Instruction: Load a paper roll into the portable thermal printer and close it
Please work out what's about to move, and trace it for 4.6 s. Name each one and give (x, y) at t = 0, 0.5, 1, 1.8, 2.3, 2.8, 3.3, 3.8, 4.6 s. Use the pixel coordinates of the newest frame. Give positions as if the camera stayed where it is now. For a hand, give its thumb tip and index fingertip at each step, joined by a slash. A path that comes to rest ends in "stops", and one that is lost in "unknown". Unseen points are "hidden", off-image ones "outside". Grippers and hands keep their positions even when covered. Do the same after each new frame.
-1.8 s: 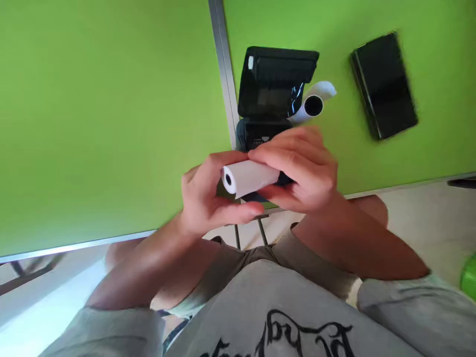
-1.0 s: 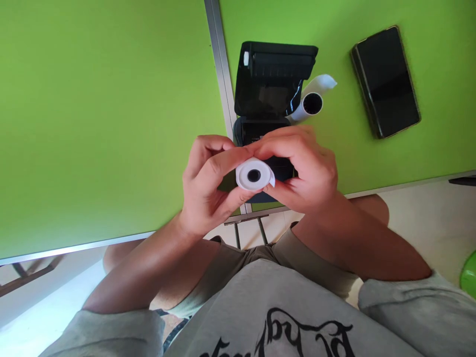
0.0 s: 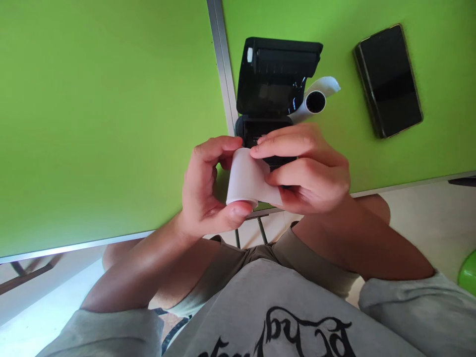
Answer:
dark portable thermal printer: (264, 133) (264, 133) (264, 133) (260, 151) (259, 156) (263, 158) (262, 165) (265, 166) (262, 159)
white paper roll with narrow core: (244, 178) (245, 182) (265, 184) (262, 154) (283, 159) (266, 147) (266, 149) (269, 136) (266, 148)
left hand: (249, 213)/(244, 141) (254, 222)/(253, 155) (263, 235)/(255, 159) (261, 177)/(238, 122) (257, 170)/(238, 123) (257, 172)/(243, 124) (256, 175)/(242, 130) (263, 176)/(246, 136) (260, 177)/(242, 123)
right hand: (255, 178)/(275, 185) (245, 186)/(260, 189) (231, 196)/(244, 173) (261, 176)/(279, 170) (277, 184)/(296, 169) (270, 161)/(288, 158) (267, 168)/(283, 147) (272, 149)/(278, 137) (269, 155)/(267, 156)

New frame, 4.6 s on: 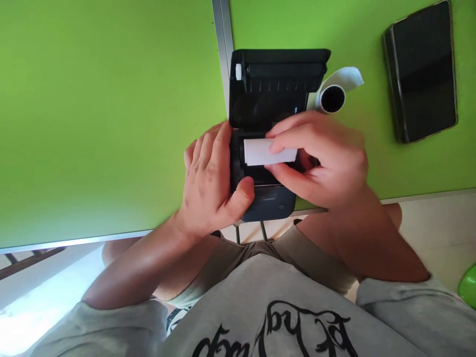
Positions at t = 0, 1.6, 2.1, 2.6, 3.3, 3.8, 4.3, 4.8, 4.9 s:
white paper roll with narrow core: (269, 151) (272, 200) stops
left hand: (261, 188)/(243, 122) (274, 202)/(263, 143) (260, 180)/(253, 137) (256, 174)/(264, 138) (252, 179)/(220, 190) (233, 159)/(215, 187) (225, 159)/(235, 115) (234, 162)/(244, 123) (236, 161)/(244, 125)
right hand: (272, 161)/(270, 163) (307, 150)/(322, 179) (272, 164)/(321, 175) (269, 167)/(319, 176) (269, 161)/(275, 129) (271, 150)/(276, 110) (271, 157)/(277, 116) (270, 158)/(278, 124) (270, 160)/(277, 124)

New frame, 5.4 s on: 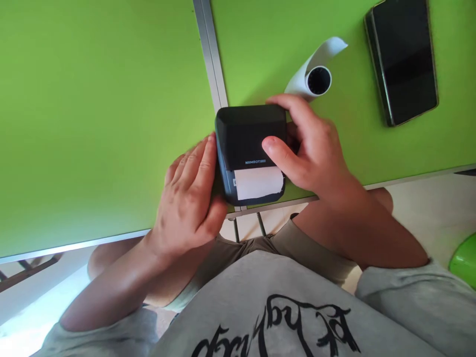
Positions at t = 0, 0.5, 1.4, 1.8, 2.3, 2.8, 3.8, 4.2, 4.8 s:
white paper roll with narrow core: (258, 182) (258, 182) (258, 182) (258, 182) (258, 182) (250, 144) (347, 92) (402, 63) (355, 77)
left hand: (229, 197)/(226, 136) (248, 203)/(220, 139) (249, 200)/(220, 134) (251, 202)/(219, 136) (258, 208)/(219, 135) (259, 215)/(219, 133) (259, 212)/(218, 133) (258, 214)/(218, 135) (259, 216)/(219, 130)
right hand: (258, 141)/(261, 109) (268, 135)/(260, 104) (261, 134)/(261, 96) (253, 144)/(263, 98) (253, 160)/(265, 97) (260, 115)/(258, 122) unknown

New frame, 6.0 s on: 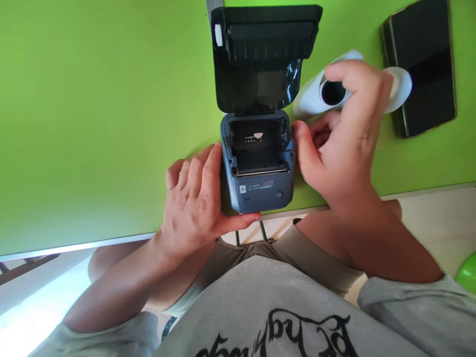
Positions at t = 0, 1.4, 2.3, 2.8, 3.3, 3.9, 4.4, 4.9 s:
thin paper roll with wide black core: (321, 96) (303, 115) (321, 121) (325, 120) (294, 131) (262, 143) (259, 157) (268, 172)
left hand: (263, 227)/(228, 140) (263, 226)/(227, 139) (264, 226)/(225, 143) (264, 224)/(225, 145) (262, 223)/(224, 144) (263, 223)/(226, 142) (255, 215)/(258, 174) (254, 216)/(261, 182)

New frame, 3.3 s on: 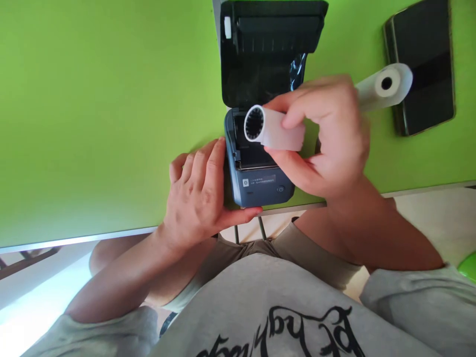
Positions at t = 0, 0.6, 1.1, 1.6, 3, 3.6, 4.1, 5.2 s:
thin paper roll with wide black core: (297, 126) (265, 138) (262, 151) (270, 167) (271, 181) stops
left hand: (264, 217)/(228, 139) (265, 217)/(230, 137) (257, 210)/(260, 169) (255, 211)/(264, 176) (264, 215)/(227, 135) (263, 209)/(231, 140) (262, 209)/(233, 136) (259, 204)/(231, 140)

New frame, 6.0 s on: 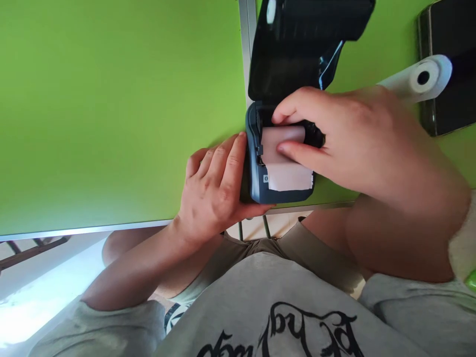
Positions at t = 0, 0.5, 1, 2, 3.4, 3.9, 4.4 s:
white paper roll with narrow core: (412, 82) (412, 82) (412, 82) (412, 82) hidden hidden (450, 53)
thin paper roll with wide black core: (283, 143) (332, 122) (437, 76) (344, 114) stops
left hand: (277, 203)/(248, 135) (278, 206)/(249, 133) (282, 207)/(247, 132) (281, 208)/(245, 131) (281, 209)/(248, 130) (281, 210)/(248, 130) (284, 215)/(251, 126)

